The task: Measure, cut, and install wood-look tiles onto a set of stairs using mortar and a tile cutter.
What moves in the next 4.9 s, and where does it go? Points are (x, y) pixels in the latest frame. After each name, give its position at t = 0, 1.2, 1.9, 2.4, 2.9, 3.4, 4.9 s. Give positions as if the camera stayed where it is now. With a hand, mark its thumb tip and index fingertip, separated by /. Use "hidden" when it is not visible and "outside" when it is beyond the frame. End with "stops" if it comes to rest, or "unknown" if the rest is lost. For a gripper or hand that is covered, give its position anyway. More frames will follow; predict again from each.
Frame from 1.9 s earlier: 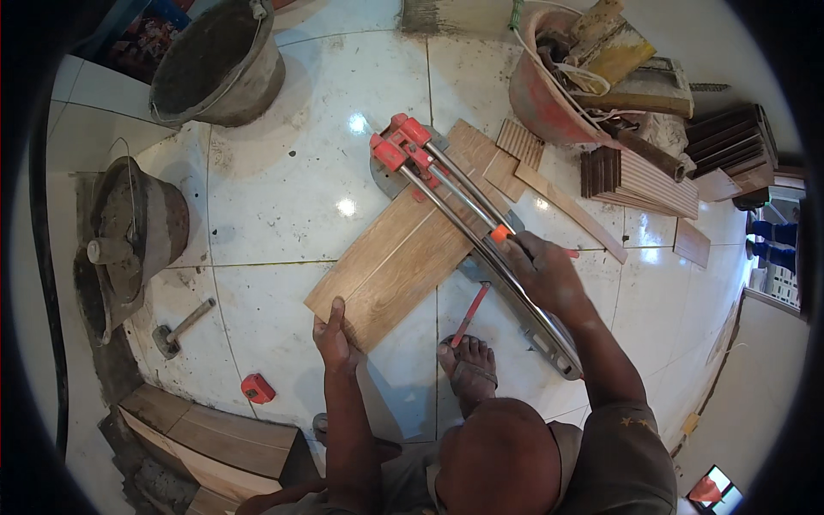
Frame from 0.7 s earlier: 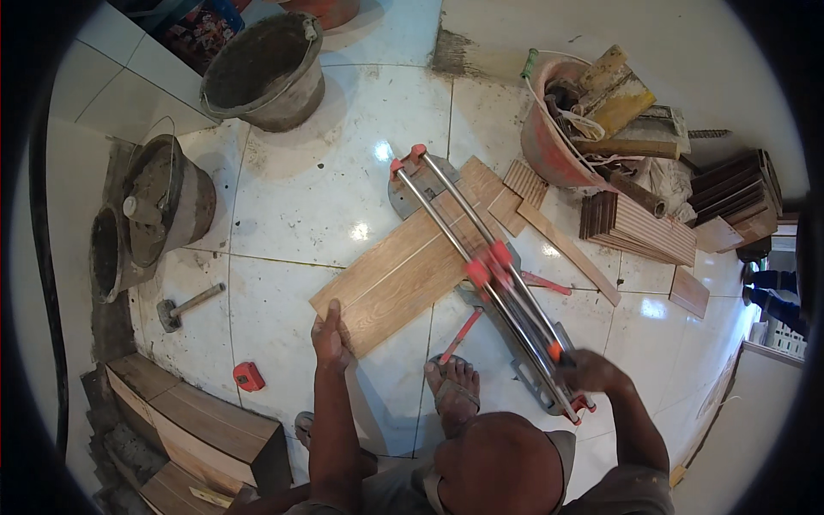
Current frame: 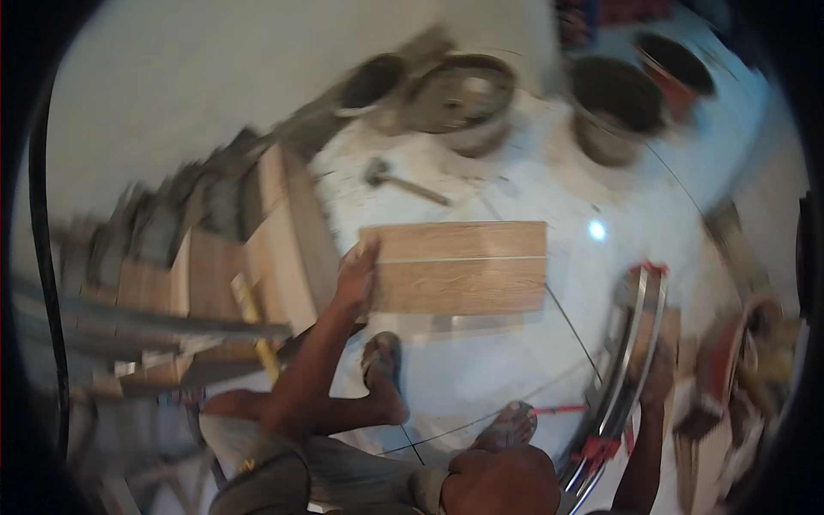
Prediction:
wood-look tile: (453, 268) (344, 137) (270, 189) (332, 177) (333, 186) (340, 171) (317, 153)
trowel with wooden handle: (471, 90) (471, 90) (471, 90) (471, 90) (453, 101) (456, 50) (360, 49)
left hand: (370, 241)/(380, 244) (324, 201)/(341, 201) (244, 192)/(271, 175) (329, 154)/(347, 158) (332, 169)/(342, 149) (293, 180)/(341, 147) (277, 178)/(295, 141)
right hand: (631, 368)/(659, 342) (311, 166)/(331, 153) (257, 163)/(280, 163) (318, 138)/(326, 139) (485, 120)/(488, 112) (479, 39)/(499, 48) (401, 58)/(377, 47)

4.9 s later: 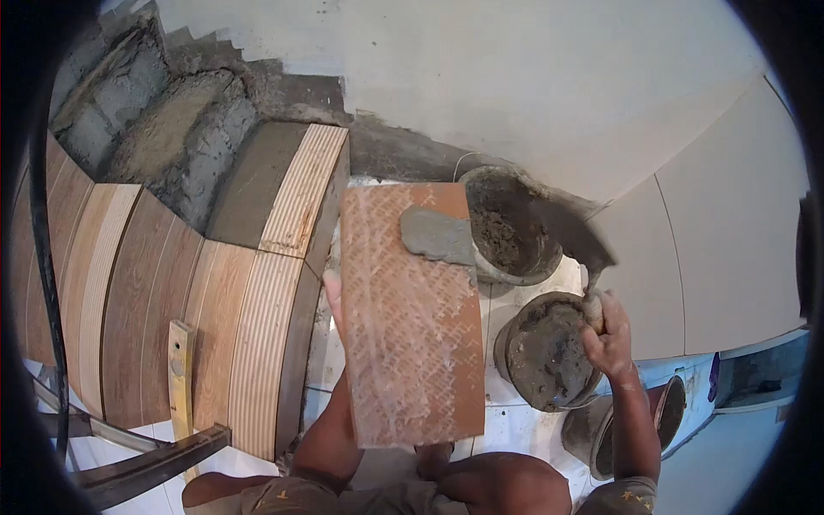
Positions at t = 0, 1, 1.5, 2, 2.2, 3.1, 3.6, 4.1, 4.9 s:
wood-look tile: (412, 315) (396, 331) (396, 319) (352, 309) (342, 298) (430, 321) (399, 302) (372, 303) (374, 320)
trowel with wooden handle: (582, 251) (430, 262) (455, 263) (460, 405) (571, 363) (584, 360) (534, 326) (438, 357) (406, 404)
left hand: (327, 274)/(395, 240) (324, 285)/(391, 253) (313, 276)/(383, 246) (289, 279)/(355, 245) (286, 276)/(348, 243) (360, 287)/(419, 265) (317, 274)/(406, 228) (295, 266)/(386, 233) (298, 277)/(343, 246)
right hand: (587, 319)/(594, 282) (481, 292)/(486, 290) (513, 277)/(516, 300) (524, 413)/(521, 401) (602, 404)/(609, 400) (586, 421)/(599, 401) (574, 348)/(575, 325) (520, 384)/(513, 357) (475, 406)/(478, 393)

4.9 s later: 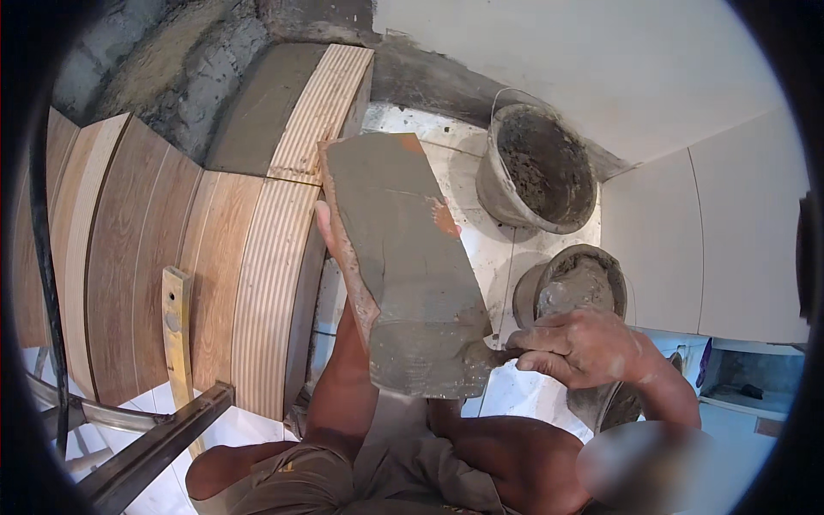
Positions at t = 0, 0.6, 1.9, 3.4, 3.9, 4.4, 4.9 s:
wood-look tile: (406, 257) (411, 263) (279, 100) (263, 113) (264, 103) stops
trowel with wooden handle: (451, 358) (438, 322) (609, 338) (599, 337) stops
left hand: (318, 207)/(373, 172) (342, 211)/(405, 183) (283, 39)/(309, 57) (310, 90)/(262, 74) (318, 138)/(281, 110) (271, 170)/(257, 148) (265, 173)/(258, 154)
right hand: (525, 361)/(523, 346) (516, 319)/(512, 310) (608, 370)/(617, 356) (515, 325)/(512, 321) (486, 323)/(484, 319) (462, 325)/(459, 320) (460, 319)/(461, 313)

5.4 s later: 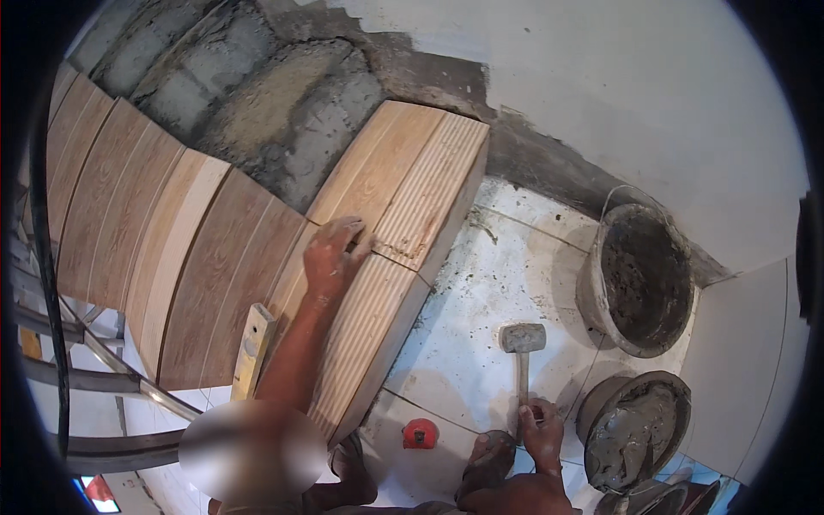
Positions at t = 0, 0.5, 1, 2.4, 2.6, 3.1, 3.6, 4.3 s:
rubber mallet: (523, 367) (527, 365) (525, 365) (521, 347) (529, 346) (528, 344) (536, 304) (503, 142)
left hand: (370, 238)/(362, 228) (374, 235)/(371, 222) (370, 233)/(367, 224) (415, 166)/(408, 143) (414, 172)/(408, 150) (410, 167)/(403, 150) (403, 206)/(371, 168) (398, 207)/(368, 172)
right hand: (523, 411)/(531, 406) (518, 405)/(534, 397) (518, 407)/(532, 398) (514, 389)/(508, 390) (520, 390)/(513, 393) (519, 391)/(517, 384) (526, 362)/(524, 358) (478, 200)/(476, 199)

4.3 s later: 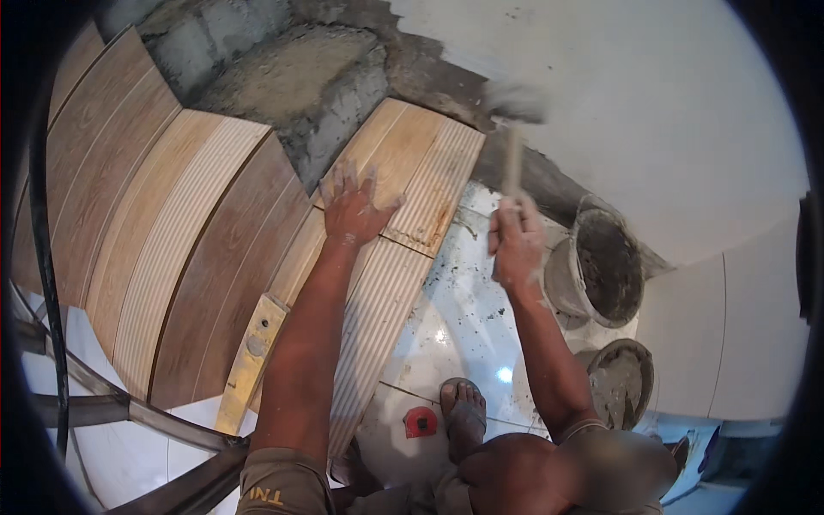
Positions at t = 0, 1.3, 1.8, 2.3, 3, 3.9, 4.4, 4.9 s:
rubber mallet: (514, 152) (449, 136) (434, 123) (429, 123) (443, 124) (452, 123) (442, 96) (543, 100)
left hand: (399, 200)/(369, 164) (394, 210)/(362, 174) (396, 209)/(361, 171) (393, 209)/(359, 170) (394, 208)/(357, 171) (401, 198)/(349, 169) (398, 191)/(343, 165) (392, 193)/(341, 168)
right hand: (502, 196)/(494, 196) (408, 133)/(416, 132) (401, 130)/(409, 126) (394, 132)/(405, 129) (414, 130)/(420, 122) (420, 117)/(431, 111) (410, 98)/(420, 98) (506, 85)/(503, 90)

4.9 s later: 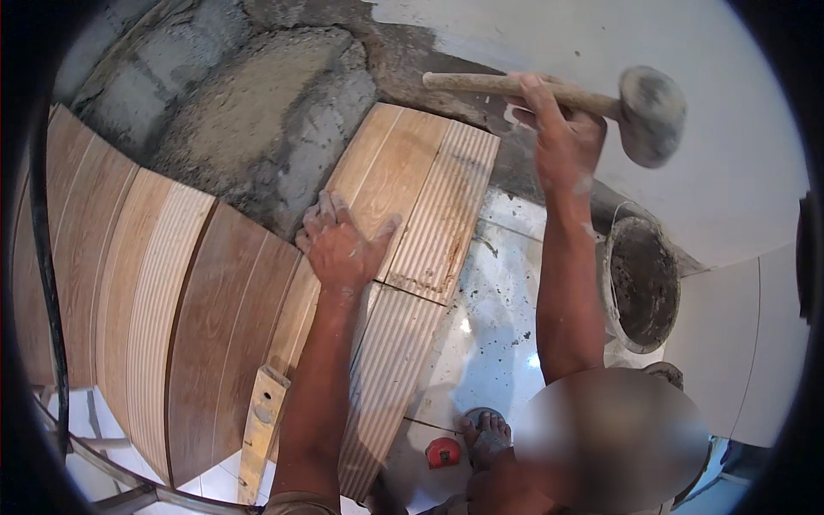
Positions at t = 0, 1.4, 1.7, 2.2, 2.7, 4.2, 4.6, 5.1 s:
rubber mallet: (573, 99) (582, 213) (581, 215) (587, 220) (561, 205) (402, 179) (470, 169) (607, 208)
left hand: (394, 221)/(332, 196) (377, 230)/(351, 193) (382, 228)/(351, 193) (377, 229)/(355, 192) (381, 246)/(344, 216) (412, 310)/(355, 263) (407, 309)/(356, 262) (378, 263)/(335, 228)
right hand: (524, 82)/(519, 87) (571, 197)/(561, 196) (574, 203)/(563, 202) (581, 206)/(571, 204) (545, 191)/(536, 186) (365, 237)/(356, 208) (404, 191)/(397, 180) (596, 192)/(584, 187)

